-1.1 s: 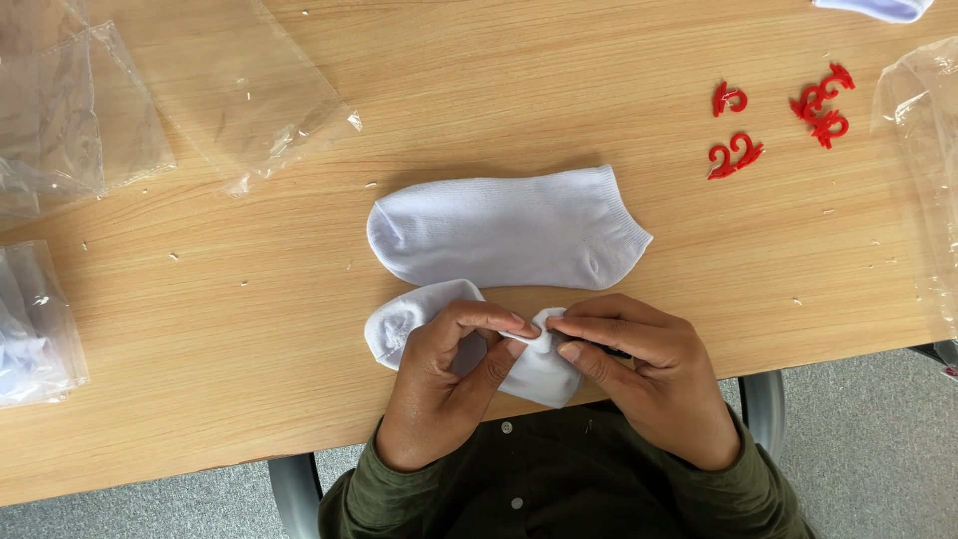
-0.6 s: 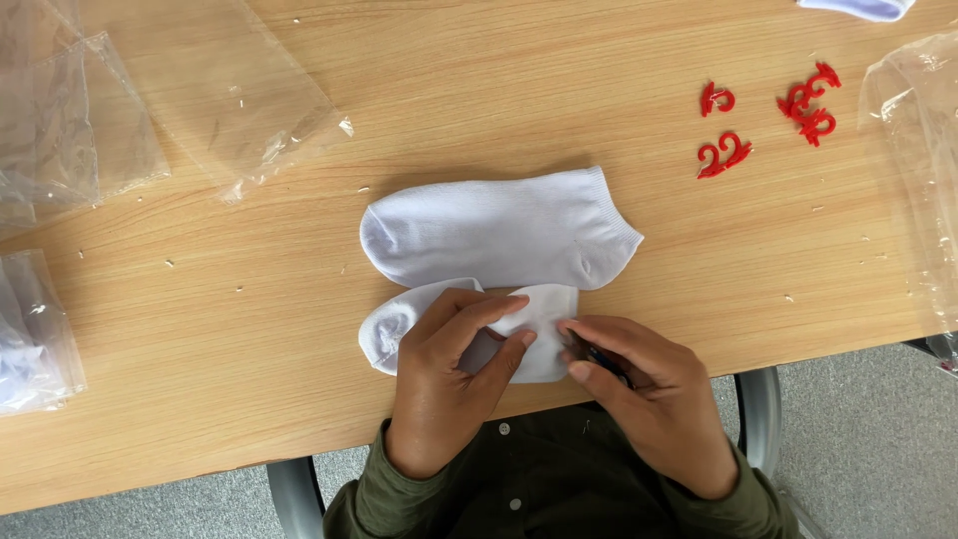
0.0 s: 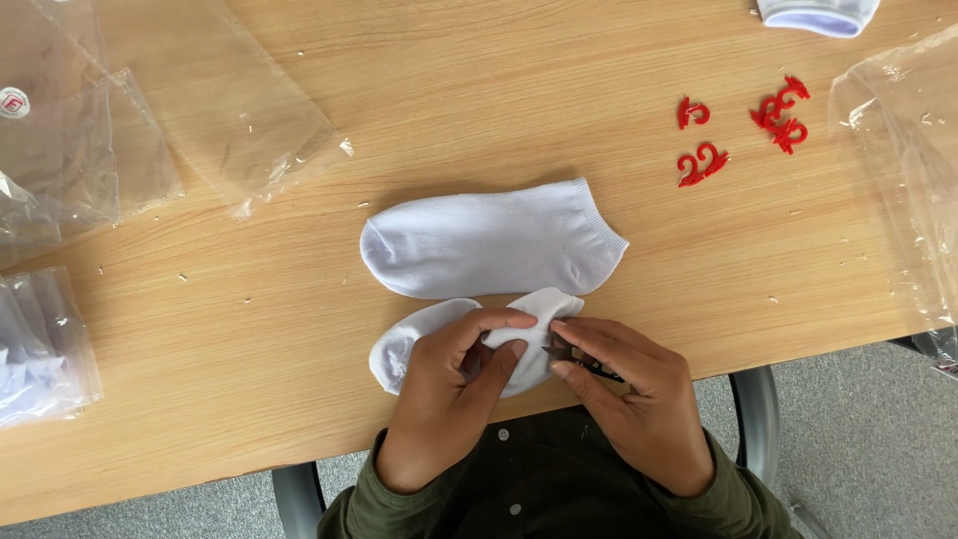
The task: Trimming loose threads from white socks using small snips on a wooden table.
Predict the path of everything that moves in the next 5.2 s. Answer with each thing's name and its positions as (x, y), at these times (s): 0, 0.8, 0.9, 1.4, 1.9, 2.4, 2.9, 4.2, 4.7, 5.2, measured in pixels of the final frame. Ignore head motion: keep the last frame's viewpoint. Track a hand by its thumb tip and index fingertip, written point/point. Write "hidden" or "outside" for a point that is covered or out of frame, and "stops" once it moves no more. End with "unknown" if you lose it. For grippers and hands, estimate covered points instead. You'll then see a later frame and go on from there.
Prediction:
blue-handled thread snips: (590, 362) (577, 352) (577, 352) (605, 364) (606, 365) (608, 365) (623, 367) (607, 366) stops
left hand: (519, 346)/(535, 325) (534, 350)/(540, 322) stops

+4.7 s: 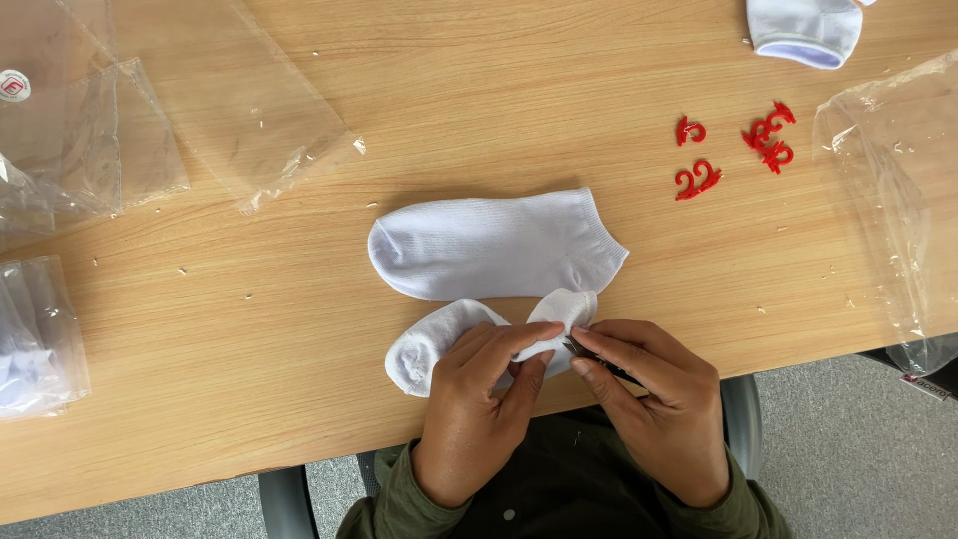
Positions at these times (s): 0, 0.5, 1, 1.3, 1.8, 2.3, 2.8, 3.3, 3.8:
white ankle sock with black logo: (494, 338) (492, 338) (481, 339) (479, 336) (536, 367) (504, 255) (435, 326) (430, 403) (540, 459)
blue-handled thread snips: (609, 365) (613, 366) (728, 269) (747, 264) (772, 275) stops
left hand: (543, 354)/(557, 326) (541, 353)/(558, 325) (549, 352)/(540, 335) (547, 354)/(523, 306) (458, 375)/(464, 360) (420, 324)/(424, 305) (389, 405)/(424, 399) (482, 481)/(477, 465) (527, 502)/(484, 507)
right hand: (577, 365)/(576, 333) (576, 361)/(576, 330) (706, 261)/(713, 234) (712, 265)/(720, 228) (667, 358)/(659, 352) (614, 274)/(603, 260) (424, 518)/(408, 500) (478, 461)/(484, 447) (575, 413)/(525, 400)

